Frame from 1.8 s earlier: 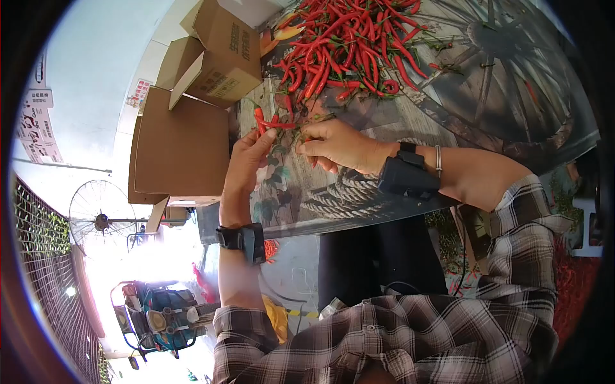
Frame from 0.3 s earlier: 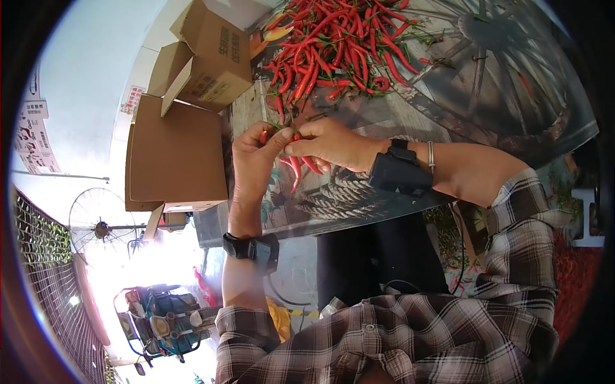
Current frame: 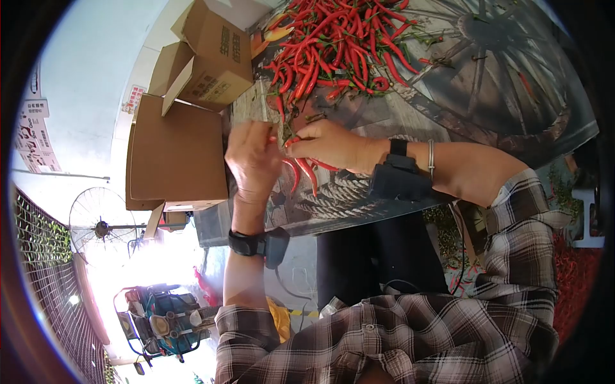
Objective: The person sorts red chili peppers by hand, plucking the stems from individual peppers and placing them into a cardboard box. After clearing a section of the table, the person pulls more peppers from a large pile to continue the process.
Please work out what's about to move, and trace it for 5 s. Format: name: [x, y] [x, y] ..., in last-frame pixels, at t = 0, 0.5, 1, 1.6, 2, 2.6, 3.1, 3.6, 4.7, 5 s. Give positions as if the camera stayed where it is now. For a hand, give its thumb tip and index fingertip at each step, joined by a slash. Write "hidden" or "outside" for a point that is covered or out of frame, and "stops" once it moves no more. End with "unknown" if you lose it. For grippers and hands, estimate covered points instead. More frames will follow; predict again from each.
bunch of red chili peppers: [303, 163] [304, 168] [304, 169] [302, 136] [307, 139] [309, 154] [309, 151] [309, 147] [308, 142] [309, 142]
short red chili pepper: [281, 104] [281, 104] [281, 104] [281, 104] [281, 104] [281, 104] [281, 104] [281, 106] [285, 137] [291, 151]
left hand: [274, 128]/[269, 133] [294, 135]/[292, 132] [297, 140]/[293, 136] [281, 165]/[285, 147] [275, 161]/[274, 149] [271, 151]/[271, 135] [269, 148]/[266, 143] [278, 101]/[271, 108] [275, 119]/[276, 125] [288, 117]/[288, 119]
right hand: [289, 150]/[291, 155] [290, 157]/[302, 162] [291, 159]/[300, 165] [299, 113]/[298, 126] [297, 124]/[295, 129] [292, 151]/[298, 151] [293, 151]/[299, 151] [294, 144]/[295, 142] [294, 138]/[295, 139] [294, 136]/[294, 140]

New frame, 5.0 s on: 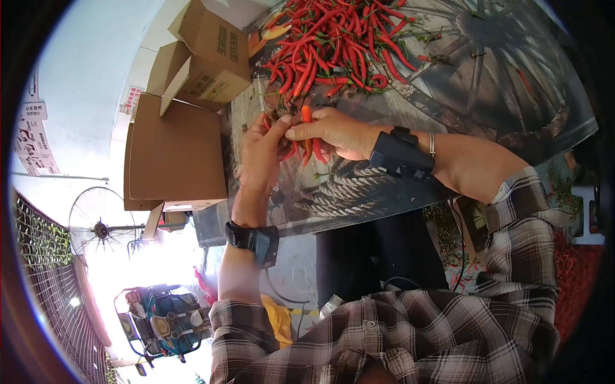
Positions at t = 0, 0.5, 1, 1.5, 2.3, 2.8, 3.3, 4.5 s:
bunch of red chili peppers: [307, 140] [309, 146] [311, 130] [311, 128] [312, 123] [308, 123] stops
plump red chili pepper: hidden hidden [288, 77] [287, 79] [270, 98] [285, 137] [287, 135] [282, 126]
left hand: [286, 116]/[286, 118] [284, 120]/[278, 122] [293, 105]/[290, 97] [295, 106]/[289, 96] [279, 112]/[276, 112] [296, 137]/[287, 132] [283, 151]/[279, 149] [259, 142]/[265, 147]
right hand: [292, 135]/[292, 138] [291, 140]/[287, 142] [294, 120]/[288, 122] [298, 117]/[298, 121] [299, 116]/[299, 120] [293, 122]/[297, 127] [295, 118]/[297, 125] [297, 112]/[297, 114]

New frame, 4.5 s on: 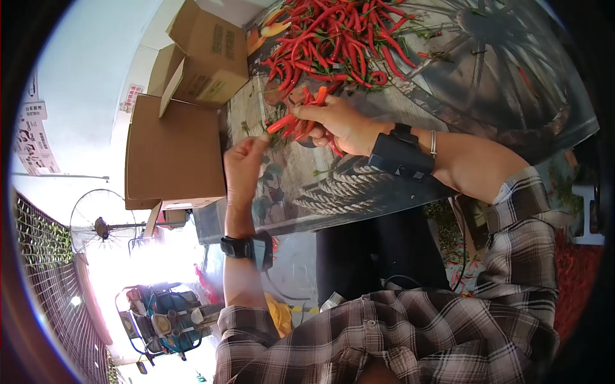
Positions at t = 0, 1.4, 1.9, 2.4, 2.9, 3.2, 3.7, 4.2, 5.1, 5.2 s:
plump red chili pepper: [281, 124] [283, 127] [283, 131] [285, 133] [294, 139] [296, 133] [297, 137] [301, 134] hidden hidden
left hand: [258, 139]/[264, 144] [280, 137]/[280, 132] [280, 147]/[281, 148] [260, 142]/[264, 143] [276, 116]/[287, 107] [286, 113]/[309, 105] [287, 117]/[306, 107] [290, 112]/[311, 103] [182, 74]/[181, 61] [228, 98]/[227, 85]
right hand: [296, 110]/[296, 112] [295, 111]/[297, 115] [293, 112]/[301, 122] [295, 107]/[298, 125] [295, 110]/[294, 123] [295, 105]/[290, 113] [292, 111]/[293, 106] [292, 101]/[300, 102] [295, 101]/[296, 110] [288, 120]/[297, 134]

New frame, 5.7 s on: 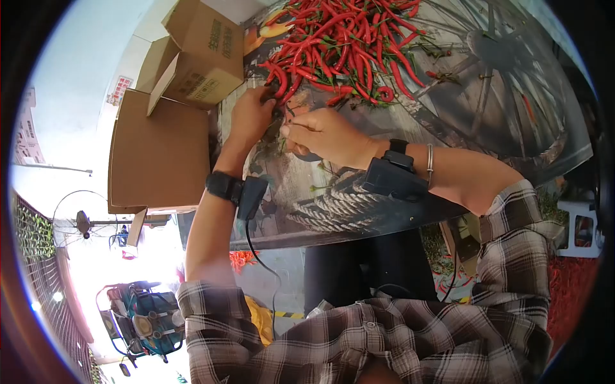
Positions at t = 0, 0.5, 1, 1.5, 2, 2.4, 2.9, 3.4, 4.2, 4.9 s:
handful of red chili peppers: hidden [287, 118] [291, 115] [307, 124] [307, 126] [306, 127] [303, 122] [297, 145] [302, 155] [302, 151]
orange-red chili pepper: hidden hidden hidden [272, 69] [267, 90] [279, 105] [289, 116] [286, 131] hidden hidden
left hand: [273, 100]/[269, 89] [279, 152]/[281, 145] [247, 120]/[253, 122] [280, 75]/[267, 72] [265, 105]/[267, 105] [282, 127]/[286, 123] [291, 138]/[293, 136] [274, 118]/[276, 119] [290, 142]/[287, 128] [285, 139]/[286, 134]
right hand: [285, 134]/[293, 147] [284, 133]/[283, 137] [290, 136]/[287, 133] [295, 126]/[289, 123] [293, 120]/[292, 125] [291, 124]/[289, 126] [291, 118]/[286, 118] [287, 144]/[293, 147] [288, 154]/[302, 157] [290, 148]/[296, 150]

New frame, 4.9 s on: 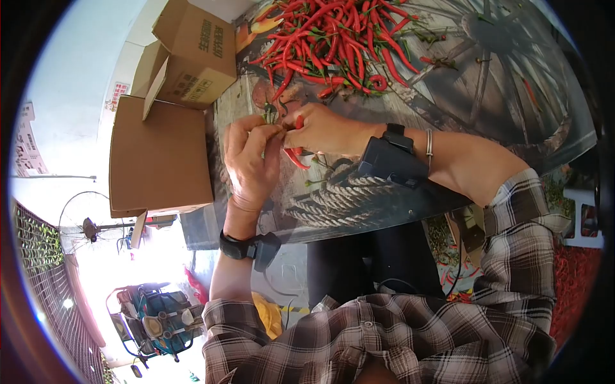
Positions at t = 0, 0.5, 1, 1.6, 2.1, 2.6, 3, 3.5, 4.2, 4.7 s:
handful of red chili peppers: [294, 146] [297, 152] [289, 146] [291, 131] [300, 121] [296, 124] [292, 128] [293, 134] [295, 129] [295, 135]
long red chili pepper: [283, 84] [283, 84] [283, 84] [283, 77] [269, 99] [277, 126] [278, 125] [280, 126] [284, 118] [282, 127]
left hand: [276, 134]/[275, 130] [280, 138]/[277, 136] [252, 112]/[257, 108] [283, 80]/[274, 80] [268, 108]/[264, 107] [285, 139]/[275, 136] [287, 144]/[283, 139] [270, 127]/[268, 126] [268, 119]/[268, 122] [270, 133]/[272, 132]
right hand: [281, 144]/[289, 145] [287, 156]/[297, 152] [279, 148]/[292, 153] [282, 126]/[283, 132] [283, 110]/[282, 120] [279, 126]/[279, 127] [282, 132]/[285, 130] [281, 139]/[283, 136] [281, 132]/[288, 131] [281, 141]/[289, 138]

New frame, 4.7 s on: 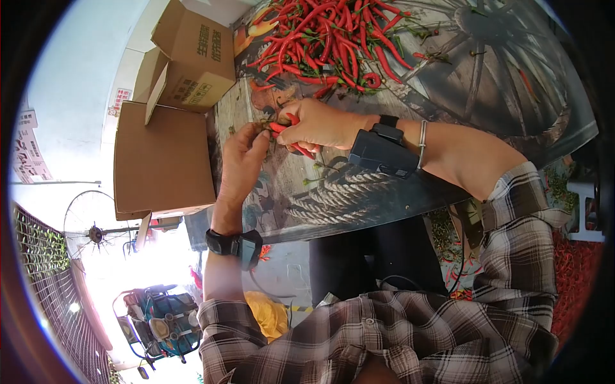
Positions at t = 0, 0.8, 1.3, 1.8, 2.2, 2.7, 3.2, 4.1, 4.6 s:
handful of red chili peppers: [291, 135] [289, 128] [291, 125] [290, 124] [294, 125] [293, 123] [288, 122] [291, 101] [294, 114]
thin red chili pepper: [262, 87] [262, 87] [261, 89] [233, 139] [294, 199] [402, 251] [433, 253] hidden hidden
long red chili pepper: [277, 128] [275, 117] [281, 110] [280, 111] hidden hidden hidden hidden hidden
left hand: [267, 134]/[270, 132] [226, 116]/[232, 120] [256, 94]/[254, 86] [232, 143]/[237, 146] [283, 201]/[280, 185] [381, 258]/[390, 243] [422, 254]/[431, 246] [408, 119]/[405, 71] [255, 142]/[251, 120]
right hand: [278, 141]/[285, 138] [273, 128]/[280, 131] [276, 131]/[282, 130] [275, 129]/[282, 130] [275, 124]/[281, 128] [276, 127]/[284, 119] [273, 129]/[280, 126] [315, 151]/[309, 142] [283, 95]/[280, 107]

